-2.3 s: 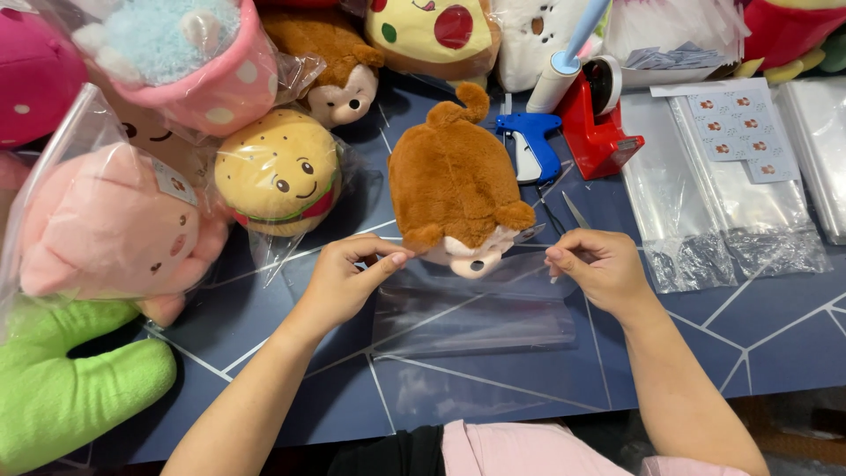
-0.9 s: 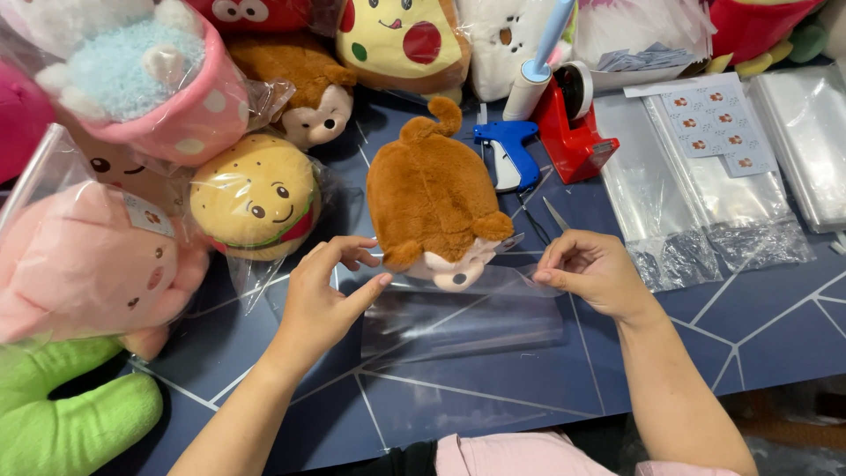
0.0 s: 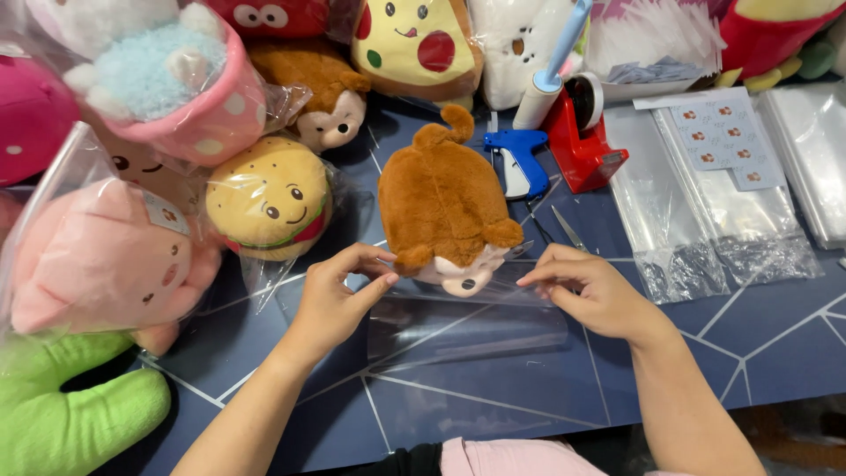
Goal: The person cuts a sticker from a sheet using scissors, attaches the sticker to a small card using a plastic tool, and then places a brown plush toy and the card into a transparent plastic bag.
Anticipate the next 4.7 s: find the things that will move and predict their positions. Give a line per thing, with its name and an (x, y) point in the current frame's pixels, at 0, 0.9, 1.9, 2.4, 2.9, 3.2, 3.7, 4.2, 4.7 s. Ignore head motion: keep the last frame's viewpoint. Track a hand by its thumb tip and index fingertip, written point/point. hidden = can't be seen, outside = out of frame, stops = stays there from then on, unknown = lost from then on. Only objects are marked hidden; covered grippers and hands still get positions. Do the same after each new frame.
transparent plastic bag: (465, 331) (458, 335) (470, 366) (433, 361) (449, 362) (452, 359) (471, 355) (486, 398) (480, 367)
left hand: (395, 275)/(394, 258) (386, 282)/(389, 256) (403, 344)/(401, 346) (359, 332)/(351, 343) (370, 336)/(361, 346) (367, 334)/(357, 344) (395, 321)/(392, 329) (435, 351)/(427, 360) (365, 300)/(368, 310)
right hand: (550, 287)/(520, 282) (522, 306)/(549, 310) (531, 332)/(558, 331) (521, 330)/(538, 325) (537, 326)/(553, 327) (552, 320)/(569, 316) (596, 320)/(584, 325) (625, 420)/(614, 425) (552, 338)/(551, 339)

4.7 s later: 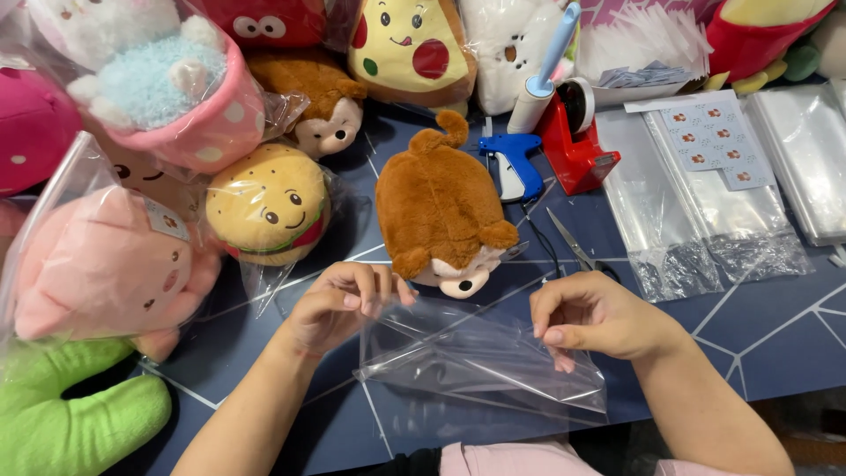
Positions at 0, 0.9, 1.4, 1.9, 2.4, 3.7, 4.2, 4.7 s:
transparent plastic bag: (476, 368) (434, 349) (451, 348) (437, 328) (443, 321) (444, 344) (460, 353) (448, 347)
left hand: (362, 303)/(365, 313) (347, 281)/(354, 291) (357, 271)/(362, 281) (343, 245)/(348, 255) (359, 231)/(366, 238) (390, 243)/(395, 254) (391, 254)/(391, 270) (328, 298)/(349, 322)
right hand: (546, 338)/(545, 340) (520, 351)/(508, 348) (544, 350)/(538, 346) (543, 315)/(521, 310) (545, 285)/(532, 290) (564, 378)/(565, 383) (570, 386)/(571, 390) (523, 322)/(527, 330)

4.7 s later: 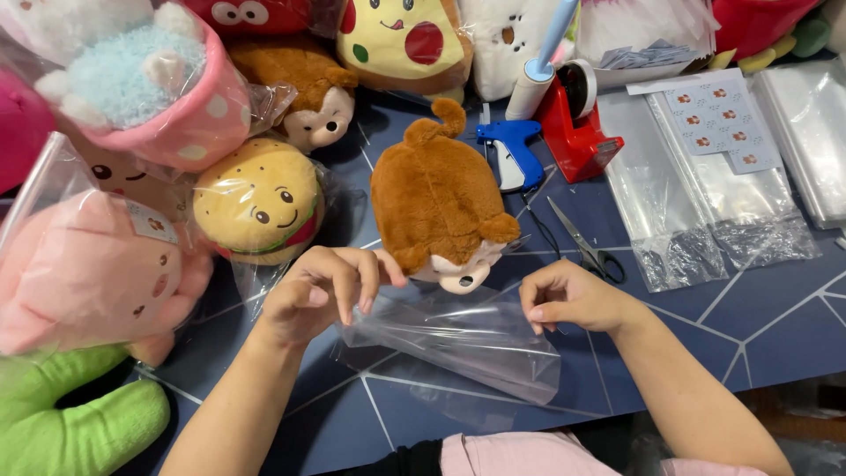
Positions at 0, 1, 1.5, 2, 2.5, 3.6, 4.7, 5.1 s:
brown monkey plush toy: (439, 206) (439, 206) (439, 206) (439, 206) (449, 208) (467, 241) (469, 259) (496, 291)
transparent plastic bag: (449, 346) (472, 301) (470, 306) (481, 299) (478, 300) (477, 289) (481, 288) (510, 320)
left hand: (323, 303)/(347, 326) (394, 248)/(393, 247) (395, 261)/(398, 257) (398, 257)/(401, 262) (398, 255)/(398, 257) (401, 229)/(401, 231) (389, 229)/(394, 234) (406, 239)/(413, 242)
right hand: (526, 316)/(530, 324) (536, 230)/(529, 244) (520, 234)/(522, 247) (534, 226)/(530, 237) (531, 213)/(524, 225) (538, 216)/(530, 233) (519, 233)/(521, 231) (521, 231)/(522, 238)

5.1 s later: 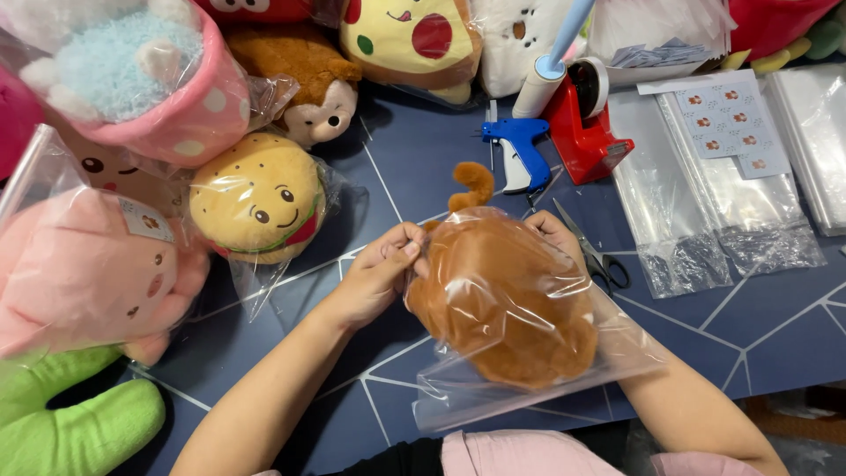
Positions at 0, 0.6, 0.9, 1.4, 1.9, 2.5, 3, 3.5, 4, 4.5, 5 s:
brown monkey plush toy: (502, 294) (500, 310) (496, 316) (479, 309) (507, 337) (456, 291) (454, 281) (454, 277) (464, 280) (486, 272) (488, 253)
transparent plastic bag: (516, 324) (513, 338) (509, 332) (495, 320) (515, 330) (459, 291) (457, 284) (456, 281) (467, 282) (498, 282) (499, 269)
left hand: (412, 240)/(419, 242) (410, 242)/(414, 244) (406, 231)/(415, 234) (389, 240)/(397, 272) (397, 239)/(396, 271) (344, 225)/(351, 235) (386, 280)/(376, 204) (407, 228)/(403, 218) (485, 165)/(482, 154) (428, 212)/(423, 204) (465, 263)/(447, 209)
right hand: (528, 232)/(529, 239) (540, 222)/(533, 236) (552, 212)/(540, 226) (548, 190)/(533, 203) (562, 169)/(544, 184) (567, 236)/(521, 175) (536, 246)/(528, 199) (517, 252)/(516, 191) (551, 305)/(564, 225) (573, 373)/(551, 342) (529, 296)/(527, 296)

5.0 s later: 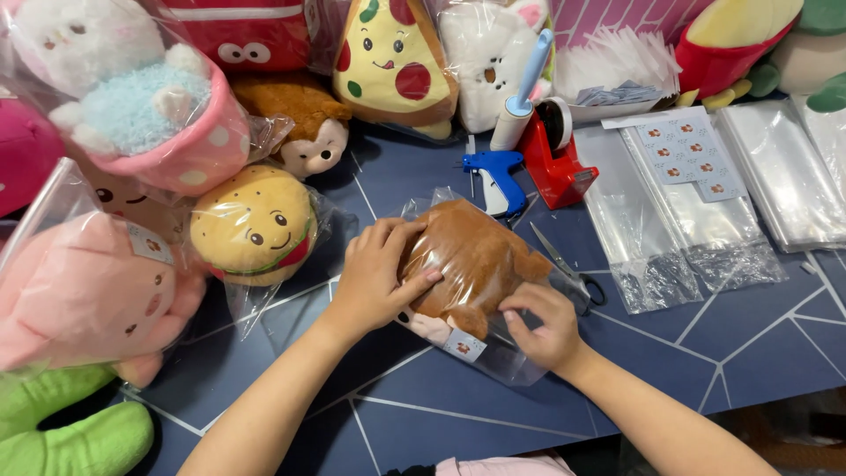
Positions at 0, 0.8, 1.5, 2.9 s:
brown monkey plush toy: (463, 268) (444, 234) (429, 227) (414, 202)
transparent plastic bag: (473, 283) (449, 247) (432, 243) (417, 214)
left hand: (440, 277)/(424, 228) (457, 362)/(405, 337) (420, 325)/(391, 338) (398, 306)/(392, 327)
right hand: (504, 309)/(502, 310) (470, 297)/(481, 298) (426, 308)/(433, 311) (409, 255)/(406, 252)

